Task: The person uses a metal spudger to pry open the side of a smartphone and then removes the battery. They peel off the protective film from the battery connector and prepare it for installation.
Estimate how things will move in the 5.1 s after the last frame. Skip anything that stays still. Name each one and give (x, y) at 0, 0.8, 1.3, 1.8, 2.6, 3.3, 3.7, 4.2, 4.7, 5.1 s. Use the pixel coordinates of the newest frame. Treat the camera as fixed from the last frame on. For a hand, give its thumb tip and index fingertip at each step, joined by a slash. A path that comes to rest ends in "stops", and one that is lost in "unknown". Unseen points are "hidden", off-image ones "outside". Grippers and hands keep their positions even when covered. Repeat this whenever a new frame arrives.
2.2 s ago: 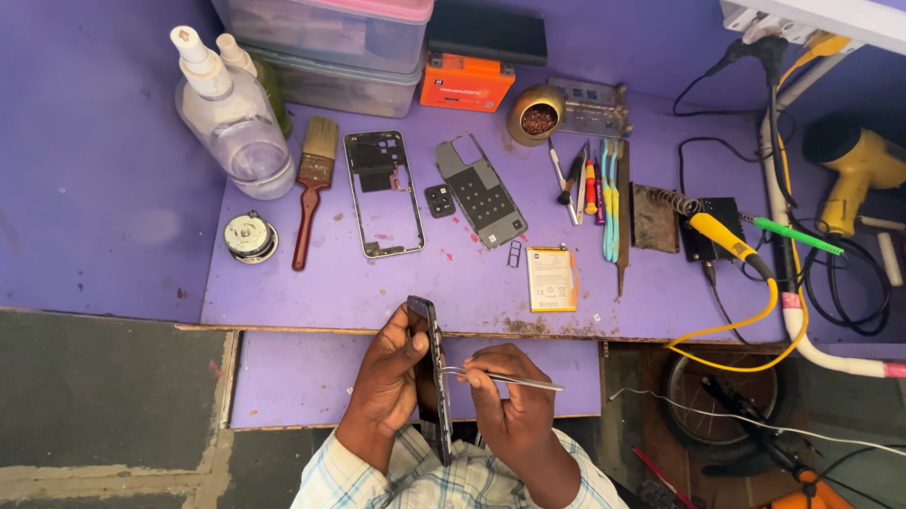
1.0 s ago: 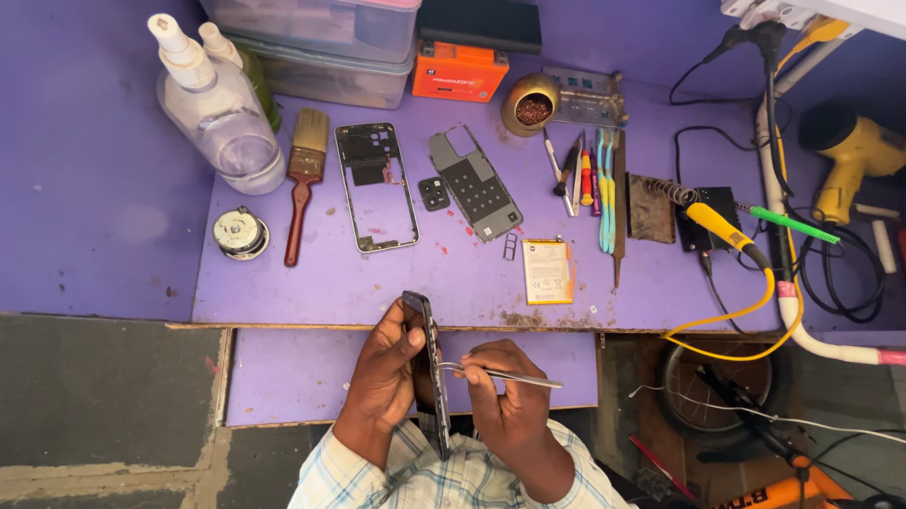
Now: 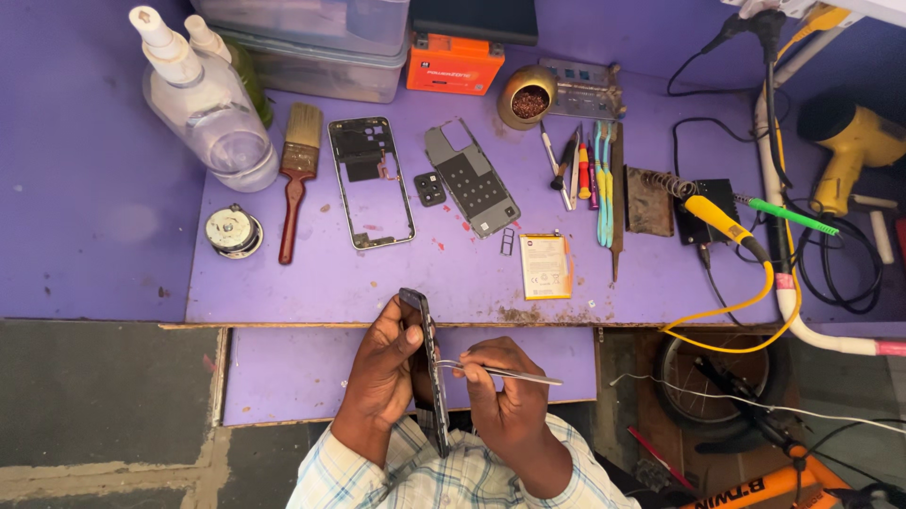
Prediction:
opened smartphone body: (429, 370) (428, 371) (428, 372) (429, 371) (429, 371) (429, 370) (426, 371) (428, 363) (417, 364) (396, 345)
curved metal tweezers: (503, 372) (498, 374) (500, 374) (500, 374) (502, 378) (501, 381) (499, 382) (532, 372) (478, 272) (459, 263)
left hand: (420, 330)/(424, 303) (418, 329)/(422, 304) (417, 330)/(422, 299) (418, 331)/(424, 293) (419, 330)/(424, 292) (418, 330)/(423, 293) (416, 330)/(421, 293) (417, 328)/(418, 293) (401, 342)/(406, 301) (343, 303)/(363, 299)
right hand: (468, 364)/(468, 355) (466, 367)/(466, 356) (466, 367)/(466, 356) (466, 368)/(465, 355) (470, 369)/(467, 357) (469, 372)/(466, 361) (468, 370)/(464, 359) (511, 373)/(500, 355) (514, 308)/(542, 276) outside

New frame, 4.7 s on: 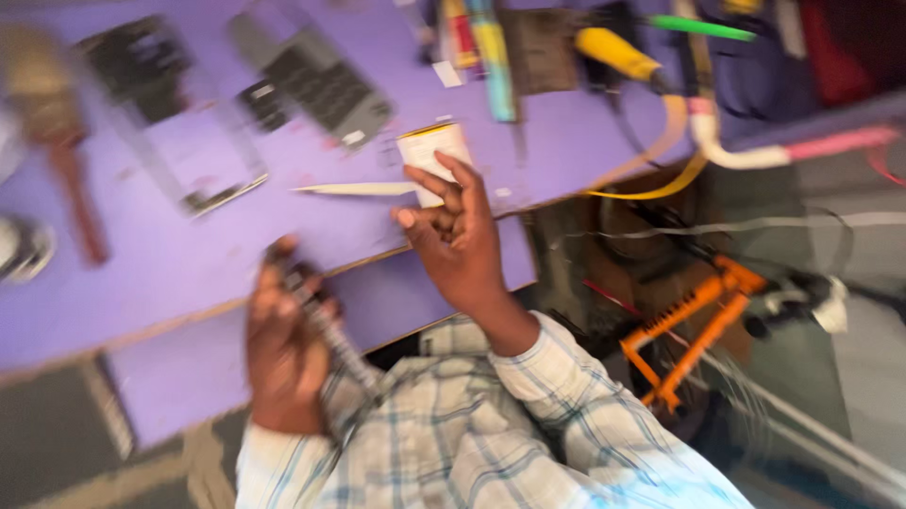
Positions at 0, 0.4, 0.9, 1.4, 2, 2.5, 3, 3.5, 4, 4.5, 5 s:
opened smartphone body: (323, 320) (295, 303) (263, 285) (266, 293) (297, 338) (315, 326) (316, 328) (320, 319) (323, 316) (308, 316) (319, 311)
curved metal tweezers: (361, 188) (332, 187) stops
left hand: (287, 307)/(286, 251) (228, 267)/(244, 258) (243, 262)/(265, 243) (252, 267)/(261, 248) (258, 316)/(267, 273) (275, 302)/(281, 244) (272, 301)/(285, 245) (277, 297)/(270, 234) (235, 303)/(305, 230) (221, 317)/(283, 236) (264, 329)/(299, 232)
right hand: (414, 222)/(437, 171) (855, 236)/(892, 217) outside outside outside (503, 322)/(501, 320) outside (361, 397)/(354, 305) (345, 372)/(359, 300) (354, 336)/(358, 308) (360, 320)/(360, 310)

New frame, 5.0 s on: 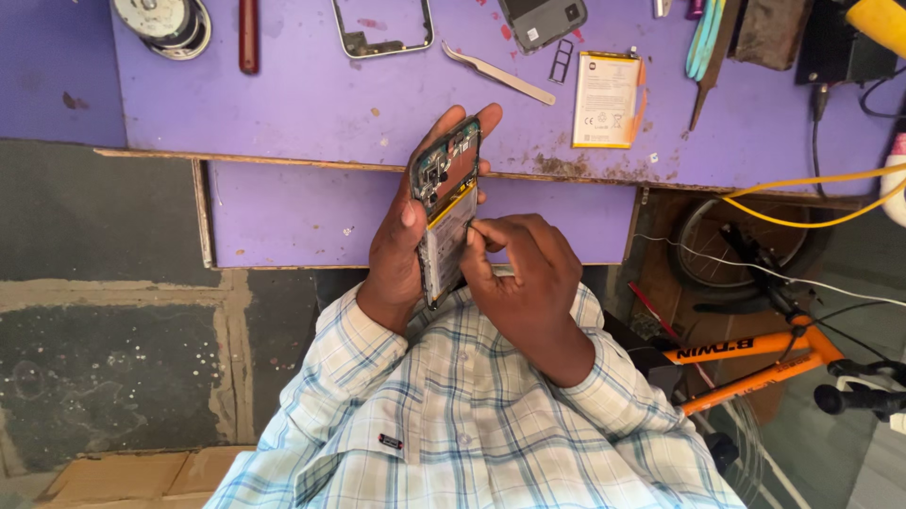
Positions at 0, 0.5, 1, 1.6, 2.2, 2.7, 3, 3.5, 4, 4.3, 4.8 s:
opened smartphone body: (446, 209) (435, 204) (419, 201) (352, 104) outside outside stops
white and yellow battery with green tab: (450, 240) (447, 245) (504, 261) (588, 222) (581, 222) (527, 195) (492, 173) (482, 175) (437, 175) (436, 185) (461, 207)
curved metal tweezers: (500, 76) (500, 76) (500, 76) (500, 76) (500, 76) (500, 76) (500, 76) (500, 60) (560, 8) outside (589, 9)
left hand: (408, 207)/(458, 111) (382, 190)/(436, 109) (344, 164)/(404, 94) (286, 26)/(329, 16) outside outside (480, 172)/(473, 142) (463, 171)/(461, 152) (417, 163)/(421, 150) (420, 172)/(421, 159) (449, 200)/(444, 184)
right hand: (474, 235)/(483, 225) (492, 244)/(498, 239) (521, 250)/(516, 217) (577, 196)/(529, 206) (575, 199)/(531, 199) (560, 183)/(546, 153) (505, 183)/(524, 148) (530, 113)/(550, 74) (568, 42)/(586, 33) outside (499, 207)/(528, 171)

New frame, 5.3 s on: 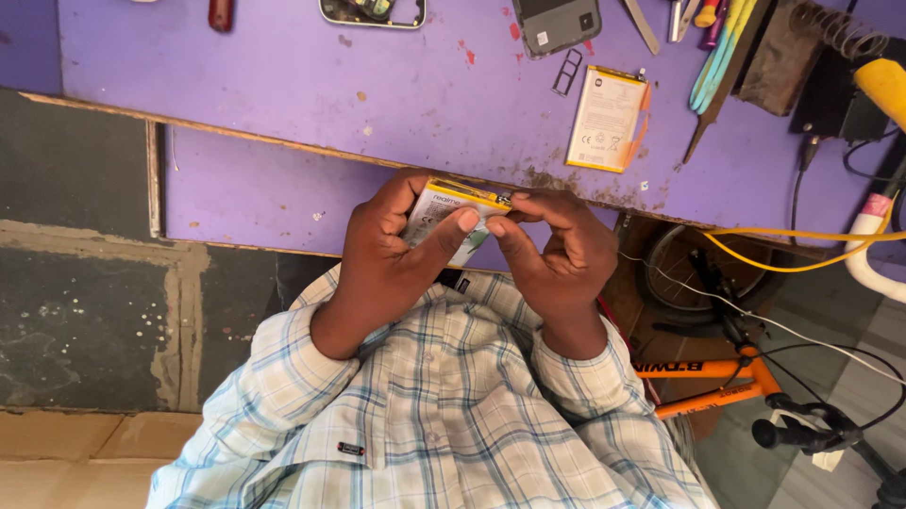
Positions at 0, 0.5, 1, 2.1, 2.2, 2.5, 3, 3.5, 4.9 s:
white and yellow battery with green tab: (456, 223) (455, 231) (453, 227) (453, 230) (455, 232) (461, 237) (463, 252) (458, 256) (467, 285)
left hand: (470, 217)/(465, 192) (467, 216)/(461, 197) (469, 222)/(452, 201) (468, 221)/(454, 201) (470, 224)/(455, 205) (475, 229)/(462, 209) (475, 241)/(473, 220) (465, 241)/(469, 225) (473, 228)/(507, 231)
right hand: (493, 226)/(520, 199) (518, 207)/(520, 199) (502, 191)/(504, 183) (506, 191)/(510, 191) (510, 192)/(515, 193) (515, 195)/(522, 198) (523, 223)/(531, 215) (536, 234)/(551, 227) (506, 251)/(521, 241)

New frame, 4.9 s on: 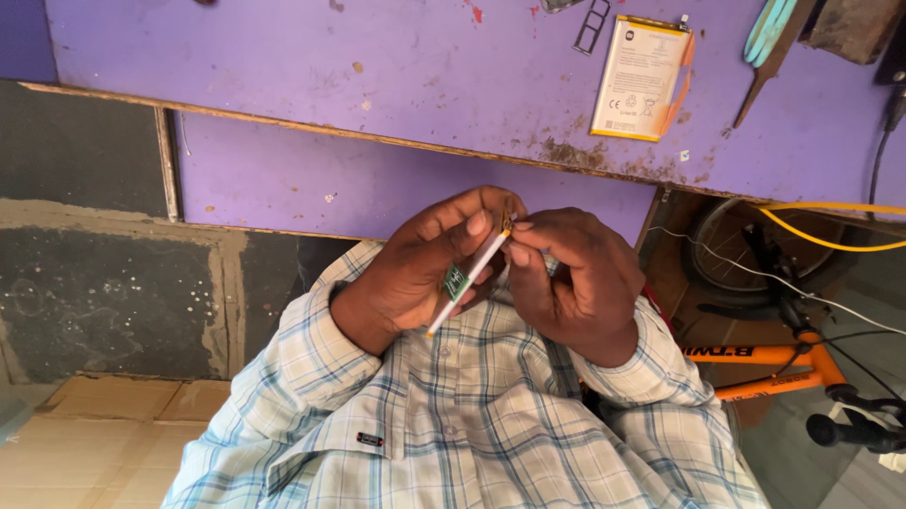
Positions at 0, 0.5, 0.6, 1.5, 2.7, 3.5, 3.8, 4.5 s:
white and yellow battery with green tab: (470, 274) (466, 238) (467, 237) (466, 235) (505, 211) (504, 218) (509, 222) (505, 264)
left hand: (475, 213)/(516, 215) (471, 217)/(467, 175) (471, 221)/(464, 175) (487, 224)/(467, 181) (482, 269)/(477, 266) (484, 278)/(470, 274) (484, 265)/(465, 272) (510, 313)/(485, 290)
right hand: (513, 238)/(528, 227) (522, 224)/(533, 220) (521, 225)/(538, 223) (524, 215)/(545, 218) (540, 252)/(569, 262) (542, 259)/(585, 263) (544, 258)/(582, 262) (523, 243)/(557, 239)

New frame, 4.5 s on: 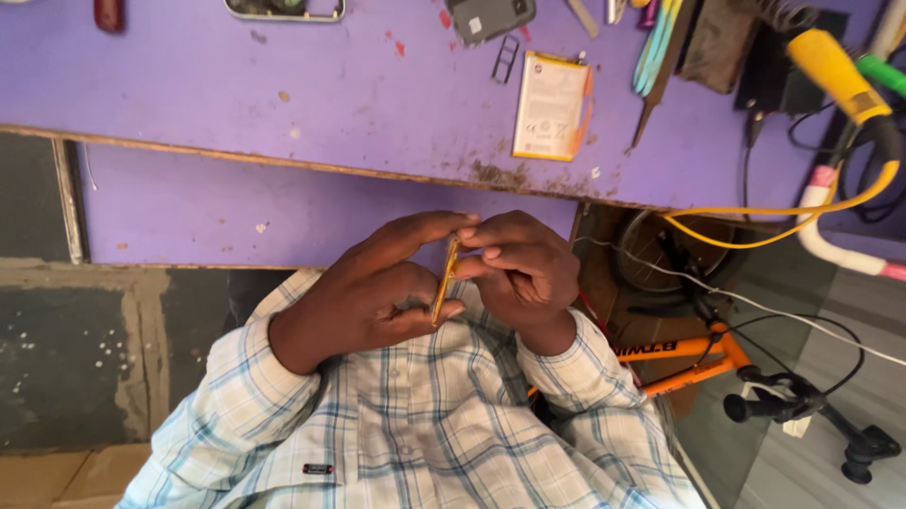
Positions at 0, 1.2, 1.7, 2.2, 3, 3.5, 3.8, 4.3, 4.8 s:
white and yellow battery with green tab: (446, 277) (401, 254) (414, 263) (413, 263) (413, 261) (416, 262) stops
curved metal tweezers: (582, 16) (576, 246) (544, 272) (538, 247) (537, 248) (537, 249) (538, 245) (547, 269) (545, 262)
left hand: (454, 323)/(430, 304) (430, 288)/(415, 255) (424, 277)/(433, 272) (435, 300)/(433, 270) (438, 305)/(431, 268) (435, 293)/(435, 271) (435, 282)/(439, 273) (441, 296)/(441, 275) (439, 290)/(442, 275)
right hand: (461, 257)/(491, 250) (649, 284)/(617, 246) (559, 293)/(564, 250) (560, 258)/(553, 227) (546, 255)/(547, 238) (547, 254)/(541, 236) (540, 244)/(539, 229) (556, 270)/(556, 249) (555, 266)/(560, 239)

